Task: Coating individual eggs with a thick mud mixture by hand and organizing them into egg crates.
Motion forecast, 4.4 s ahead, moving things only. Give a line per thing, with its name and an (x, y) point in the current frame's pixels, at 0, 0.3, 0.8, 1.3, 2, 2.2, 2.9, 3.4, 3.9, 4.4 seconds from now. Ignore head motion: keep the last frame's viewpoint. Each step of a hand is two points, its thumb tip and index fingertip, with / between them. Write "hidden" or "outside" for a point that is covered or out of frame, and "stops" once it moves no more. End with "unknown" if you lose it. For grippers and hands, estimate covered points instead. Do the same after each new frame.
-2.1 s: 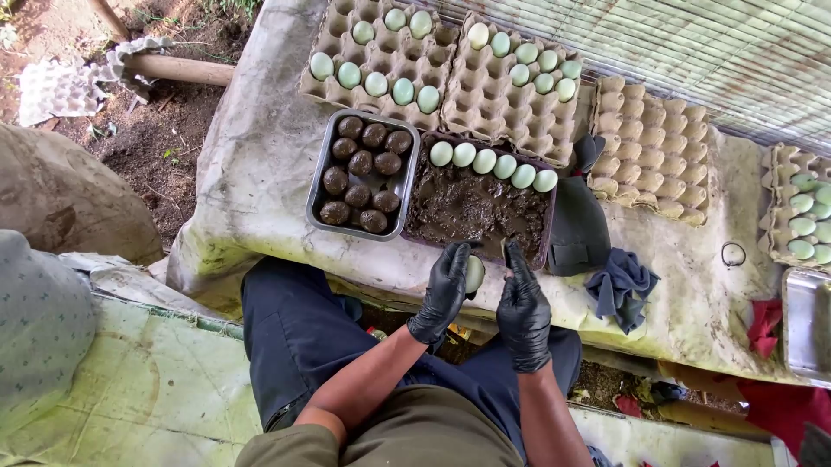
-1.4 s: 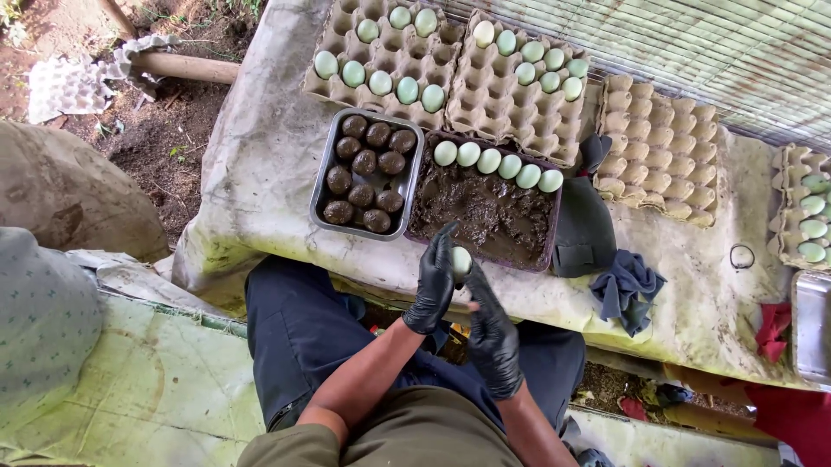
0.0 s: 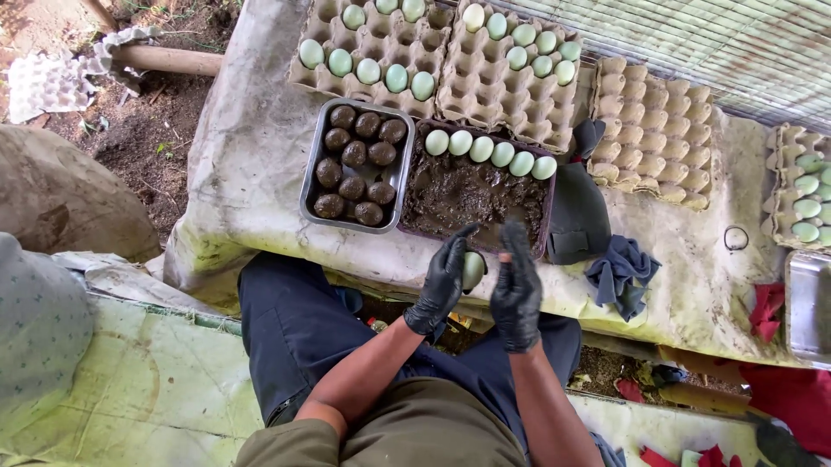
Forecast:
pale green duck egg: (471, 270) (441, 246) (445, 256) (446, 256) (448, 256) (444, 251) (428, 236) (440, 247) stops
left hand: (459, 239)/(473, 224) (423, 217)/(437, 203) (437, 227)/(448, 210) (456, 239)/(459, 214) (435, 228)/(443, 208) (461, 238)/(468, 214) (411, 209)/(435, 212) (435, 222)/(438, 228) (442, 224)/(452, 240) (433, 228)/(446, 236)
right hand: (494, 251)/(499, 228) (436, 297)/(431, 270) (447, 273)/(449, 245) (467, 268)/(465, 241) (449, 283)/(453, 253) (470, 258)/(470, 233) (456, 289)/(460, 264) (445, 273)/(446, 242) (459, 273)/(463, 238) (450, 280)/(452, 250)

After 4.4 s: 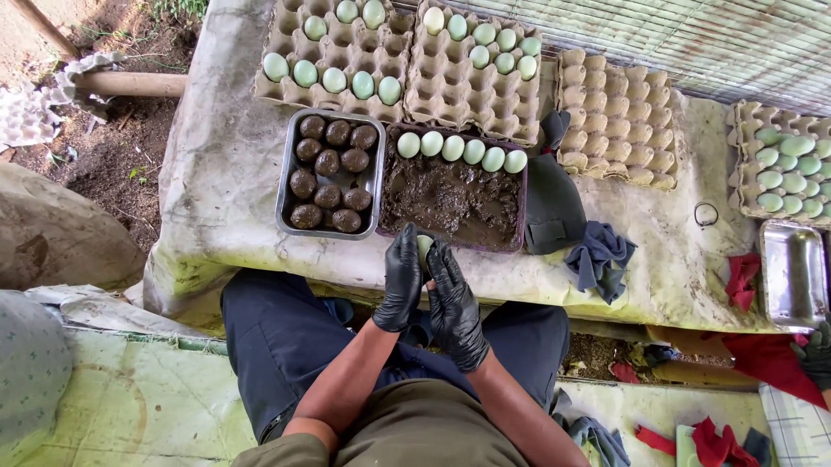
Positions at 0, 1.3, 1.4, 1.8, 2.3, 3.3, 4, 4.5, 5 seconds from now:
pale green duck egg: (423, 249) (408, 233) (420, 244) (397, 233) (397, 233) (442, 247) (416, 233) (419, 243) (419, 240)
small gray-green scrubbing pad: hidden hidden hidden hidden (413, 245) (451, 228) hidden hidden (442, 218)
left hand: (411, 227)/(425, 234) (394, 205)/(399, 211) (413, 211)/(414, 218) (379, 204)/(395, 216) (385, 202)/(393, 214) (433, 230)/(443, 226) (411, 209)/(415, 217) (410, 214)/(413, 217) (401, 213)/(410, 214)
right hand: (430, 277)/(429, 246) (438, 266)/(434, 244) (459, 239)/(459, 219) (427, 291)/(421, 269) (435, 277)/(424, 250) (451, 248)/(453, 225) (427, 267)/(416, 242) (443, 261)/(425, 233) (453, 247)/(440, 219)

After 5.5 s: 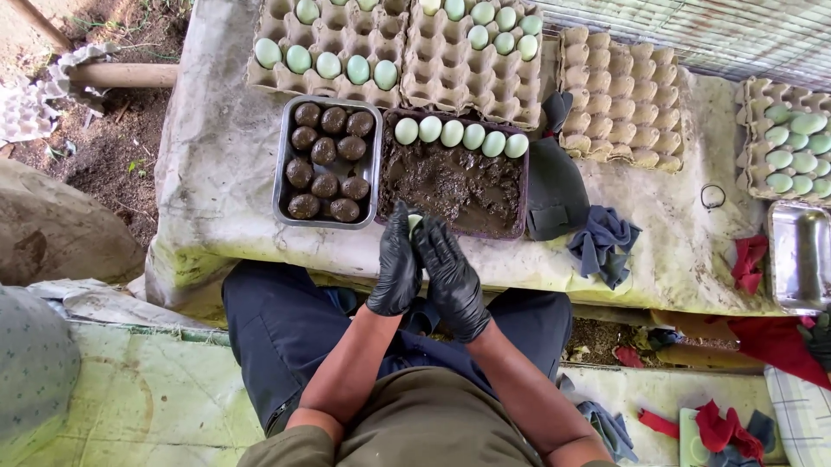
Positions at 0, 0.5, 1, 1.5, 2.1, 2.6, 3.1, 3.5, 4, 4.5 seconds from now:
pale green duck egg: (414, 226) (411, 225) (424, 235) (428, 237) (428, 240) (423, 234) (427, 243) (425, 237) (424, 235) (423, 228)
small gray-green scrubbing pad: (437, 212) (433, 214) (428, 217) (435, 217) (441, 215) (446, 213) (431, 230) (432, 246) (429, 248) (425, 260)
left hand: (403, 204)/(417, 212) (404, 202)/(417, 208) (414, 201)/(422, 209) (423, 198)/(436, 212) (409, 211)/(419, 218) (404, 204)/(425, 215) (417, 206)/(427, 215) (412, 204)/(426, 214) (412, 209)/(421, 217) (410, 212)/(415, 214)
right hand: (435, 259)/(412, 233) (444, 258)/(415, 229) (448, 245)/(430, 219) (461, 248)/(434, 218) (458, 240)/(432, 216) (467, 237)/(457, 211) (451, 252)/(436, 232) (444, 259)/(428, 238) (453, 258)/(429, 235) (437, 257)/(413, 239)

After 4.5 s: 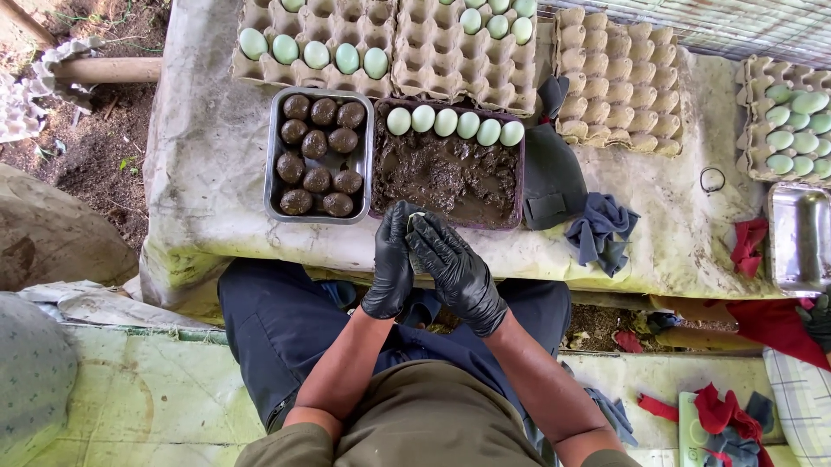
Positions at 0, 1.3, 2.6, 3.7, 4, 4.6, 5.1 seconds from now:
pale green duck egg: (415, 222) (422, 239) (428, 242) (425, 246) (427, 249) (425, 228) (436, 232)
small gray-green scrubbing pad: (417, 256) (447, 228) (468, 224) (463, 221) (465, 220) (471, 218) (482, 213)
left hand: (402, 206)/(407, 208) (404, 205)/(418, 214) (455, 256)/(440, 223) (412, 213)/(437, 226) (430, 213)/(435, 223) (412, 197)/(434, 209) (433, 211)/(452, 217)
right hand: (429, 253)/(404, 235) (464, 244)/(442, 215) (487, 231)/(461, 207) (477, 235)/(452, 209) (460, 255)/(437, 228) (476, 233)/(465, 203) (497, 225)/(476, 194)

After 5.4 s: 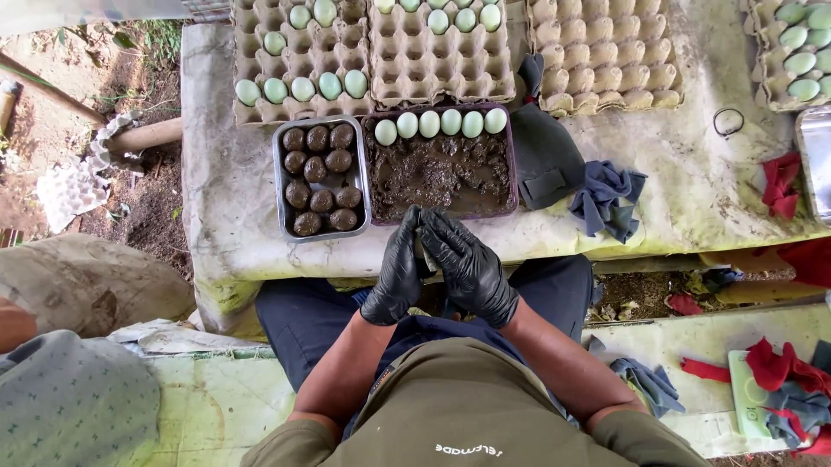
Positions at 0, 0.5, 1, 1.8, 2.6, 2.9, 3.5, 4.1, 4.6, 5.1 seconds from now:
pale green duck egg: (418, 243) (413, 241) (408, 239) (406, 222) (387, 213) (404, 221) (411, 226) (404, 221) (407, 225) (409, 228)
small gray-green scrubbing pad: (430, 254) (413, 256) (419, 232) (428, 197) (410, 214) (404, 221) (415, 222) (416, 227) (415, 213) (401, 205)
left hand: (409, 203)/(429, 217) (404, 207)/(422, 219) (389, 212)/(407, 219) (379, 195)/(392, 199) (369, 187)/(382, 192) (396, 195)/(402, 188) (400, 202)/(405, 202) (388, 202)/(401, 205) (388, 204)/(402, 207) (383, 203)/(395, 202)
right hand: (436, 250)/(408, 230) (433, 256)/(395, 240) (446, 216)/(421, 197) (434, 198)/(415, 174) (433, 241)/(412, 219) (402, 229)/(392, 201) (415, 216)/(411, 199) (409, 211)/(418, 213) (412, 203)/(423, 194) (410, 217)/(399, 193)

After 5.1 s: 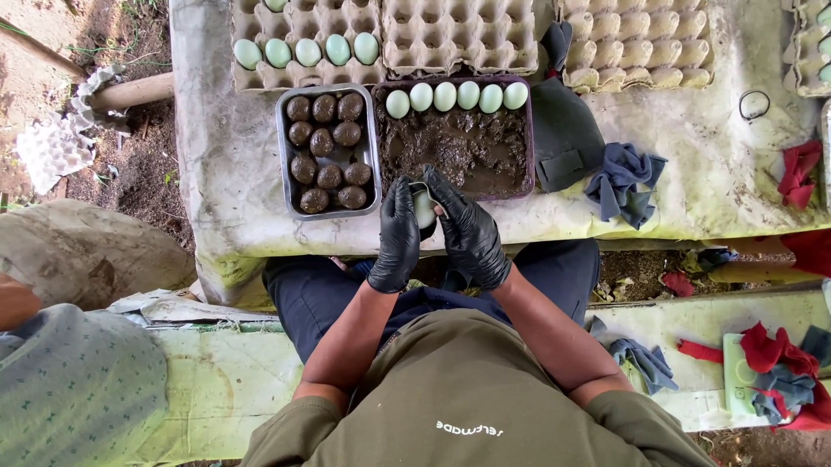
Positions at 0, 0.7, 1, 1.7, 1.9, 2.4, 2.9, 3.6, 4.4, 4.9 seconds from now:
pale green duck egg: (423, 210) (402, 192) (407, 194) (403, 196) (416, 202) (416, 203) (407, 197) (399, 193) (418, 199) (412, 198)
small gray-green scrubbing pad: (423, 192) (420, 194) hidden hidden hidden (418, 184) (426, 163) (423, 174) (419, 187) (412, 176)
left hand: (397, 182)/(409, 182) (378, 168)/(389, 157) (391, 167)/(399, 163) (379, 170)/(384, 147) (397, 168)/(404, 153) (405, 167)/(412, 161) (395, 166)/(399, 168) (379, 164)/(384, 165) (403, 167)/(409, 171) (394, 164)/(406, 147)
right hand: (432, 205)/(423, 179) (451, 218)/(425, 191) (441, 220)/(408, 199) (442, 225)/(430, 204) (434, 209)/(418, 179) (419, 195)/(408, 170) (433, 179)/(427, 160) (428, 209)/(411, 181) (432, 206)/(420, 179) (436, 210)/(414, 184)

